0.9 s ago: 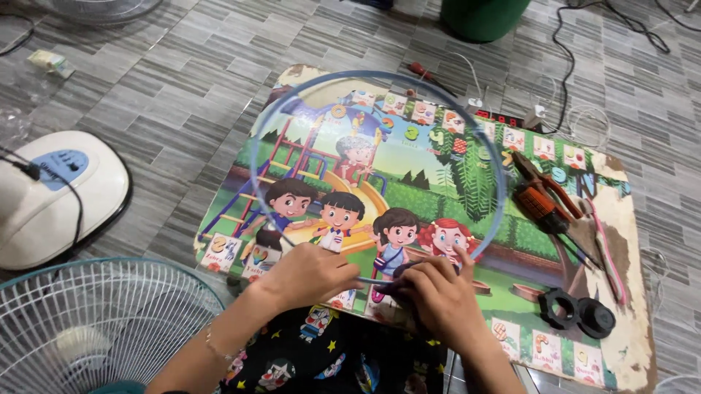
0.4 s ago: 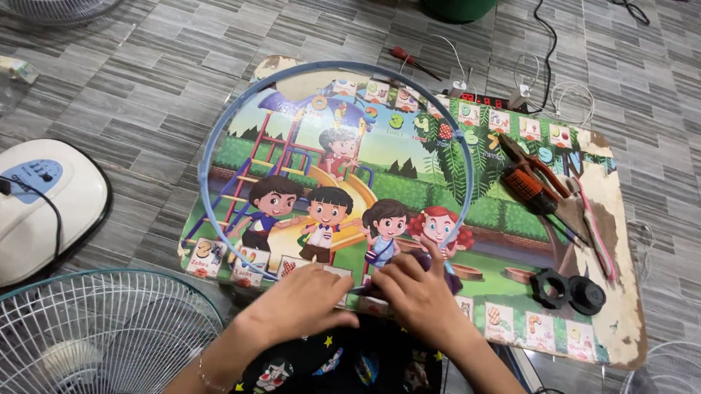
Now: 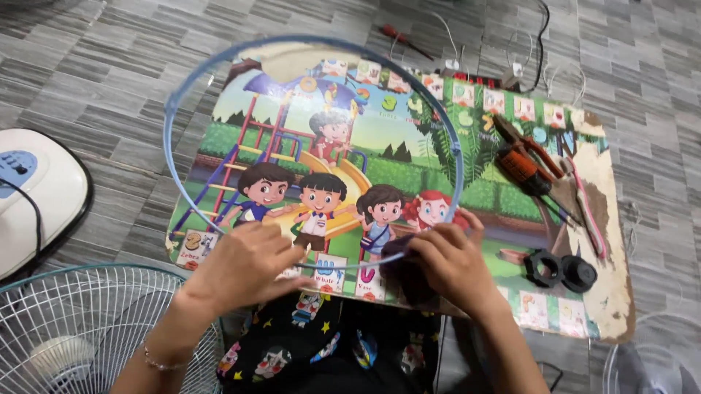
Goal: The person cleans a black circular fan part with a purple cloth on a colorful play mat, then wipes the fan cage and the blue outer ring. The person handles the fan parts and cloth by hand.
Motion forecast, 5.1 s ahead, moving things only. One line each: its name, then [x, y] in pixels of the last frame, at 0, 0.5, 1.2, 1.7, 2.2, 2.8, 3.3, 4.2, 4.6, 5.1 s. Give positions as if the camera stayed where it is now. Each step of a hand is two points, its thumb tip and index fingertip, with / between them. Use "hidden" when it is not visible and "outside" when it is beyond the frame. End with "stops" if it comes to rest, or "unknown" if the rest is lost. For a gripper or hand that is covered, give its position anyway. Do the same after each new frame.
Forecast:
blue plastic fan ring: [313, 152] [311, 151] [304, 158] [306, 156] [294, 155] [316, 150] [313, 152] [315, 144] [319, 146] [327, 148]
left hand: [314, 277]/[297, 254] [329, 274]/[318, 269] [327, 285]/[303, 284] [340, 284]/[322, 283] [318, 282]/[297, 283] [328, 274]/[310, 267] [287, 278]/[252, 270] [326, 261]/[314, 262] [319, 262]/[314, 261] [331, 267]/[328, 263]
right hand: [413, 247]/[408, 241] [401, 239]/[398, 235] [406, 250]/[403, 244] [419, 258]/[411, 248] [413, 228]/[408, 227] [397, 246]/[392, 242] [431, 229]/[426, 218] [424, 231]/[420, 221] [408, 241]/[405, 237] [410, 243]/[403, 241]

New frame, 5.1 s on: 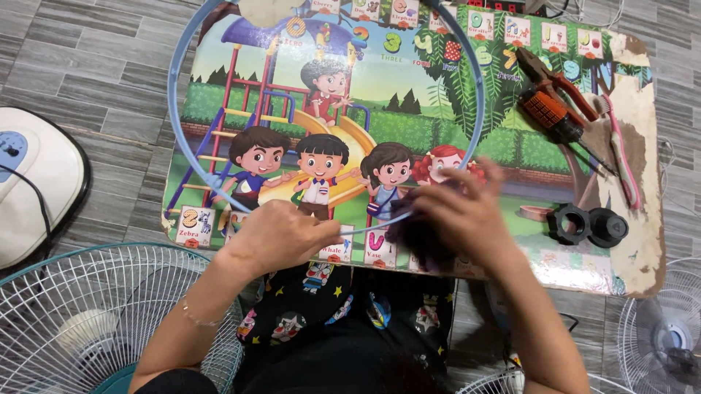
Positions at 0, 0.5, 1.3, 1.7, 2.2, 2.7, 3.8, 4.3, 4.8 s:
blue plastic fan ring: [326, 101] [313, 107] [309, 121] [288, 130] [360, 137] [434, 145] outside outside outside
purple cloth: [423, 230] [433, 223] [427, 225] [434, 222] [473, 199] [467, 198] stops
left hand: [335, 234]/[332, 229] [293, 233]/[273, 221] [301, 260]/[314, 253] [256, 269]/[268, 256] unknown
right hand: [422, 206]/[415, 203] [458, 190]/[444, 186] [441, 217]/[427, 208] [456, 207]/[449, 191] [517, 176]/[566, 141] [583, 290]/[590, 264] outside outside outside

